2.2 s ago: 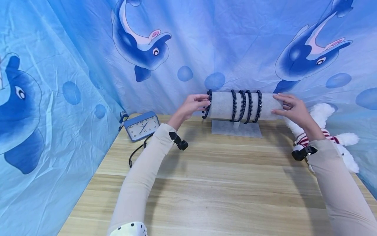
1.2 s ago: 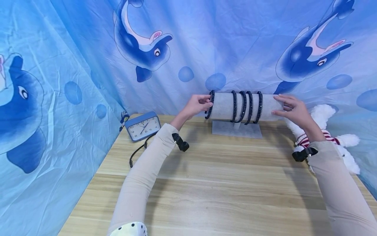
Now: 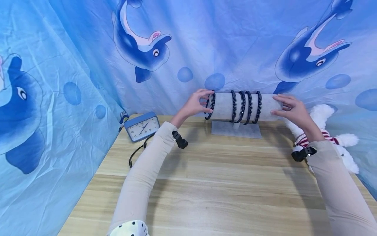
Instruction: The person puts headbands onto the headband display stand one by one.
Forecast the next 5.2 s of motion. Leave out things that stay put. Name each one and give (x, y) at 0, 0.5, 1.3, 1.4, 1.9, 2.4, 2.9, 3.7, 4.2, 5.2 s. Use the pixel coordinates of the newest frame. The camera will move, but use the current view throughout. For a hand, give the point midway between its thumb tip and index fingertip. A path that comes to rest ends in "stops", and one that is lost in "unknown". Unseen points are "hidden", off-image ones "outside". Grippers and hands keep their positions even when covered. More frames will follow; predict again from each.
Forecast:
black beaded headband: (213, 105) (213, 105) (213, 106) (213, 106) (217, 107) (218, 106) (219, 106) (225, 106) (231, 107) (232, 107)
left hand: (211, 101) (212, 103) (213, 104) (213, 104) (217, 104) (215, 103) (216, 104) (223, 103) (229, 104) (230, 106)

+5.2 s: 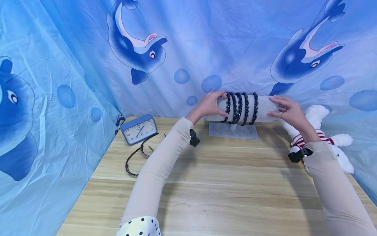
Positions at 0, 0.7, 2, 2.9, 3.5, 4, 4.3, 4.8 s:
pink beaded headband: (144, 151) (144, 151) (144, 151) (156, 151) (161, 148) (167, 144) (168, 142) (170, 137)
left hand: (226, 106) (220, 103) (170, 132) (154, 154) (156, 154) (163, 146) (167, 140) (169, 130)

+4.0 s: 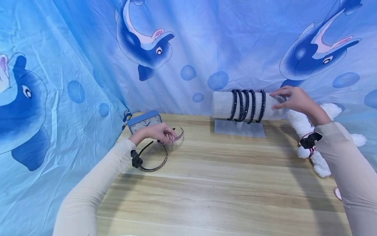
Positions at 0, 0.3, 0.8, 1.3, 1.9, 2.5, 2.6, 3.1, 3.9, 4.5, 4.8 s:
pink beaded headband: (174, 136) (175, 134) (178, 129) (183, 129) (186, 126) (190, 119) (192, 118) (198, 110) (208, 105) (213, 103) (214, 103)
left hand: (169, 142) (173, 136) (175, 126) (177, 121) (179, 118) (185, 114) (187, 112) (195, 105) (204, 98) (211, 95) (212, 95)

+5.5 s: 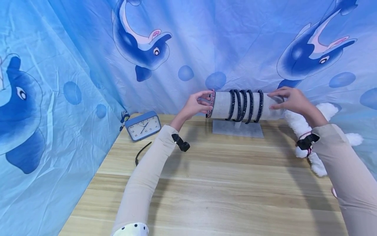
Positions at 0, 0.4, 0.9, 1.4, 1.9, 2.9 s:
pink beaded headband: (211, 104) (213, 104) (213, 104) (213, 105) (214, 105) (220, 105)
left hand: (210, 99) (210, 100) (211, 100) (210, 102) (212, 102) (218, 100)

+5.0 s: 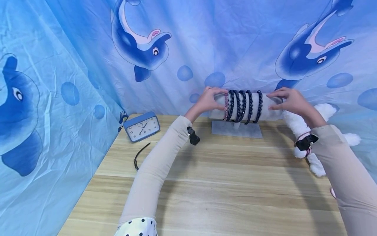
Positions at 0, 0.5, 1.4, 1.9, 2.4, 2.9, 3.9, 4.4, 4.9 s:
pink beaded headband: (137, 155) (137, 155) (137, 155) (150, 160) (158, 155) (163, 157) (170, 144) (172, 133) (177, 124)
left hand: (225, 100) (222, 99) (177, 132) (157, 157) (163, 160) (160, 170) (168, 154) (171, 141) (174, 128)

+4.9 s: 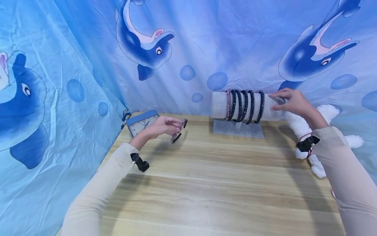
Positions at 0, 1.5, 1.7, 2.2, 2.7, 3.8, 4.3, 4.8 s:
pink beaded headband: (179, 130) (204, 107) (208, 105) (212, 103) (213, 104) stops
left hand: (176, 127) (200, 101) (204, 99) (210, 97) (210, 97) (213, 97) (212, 103) (213, 102)

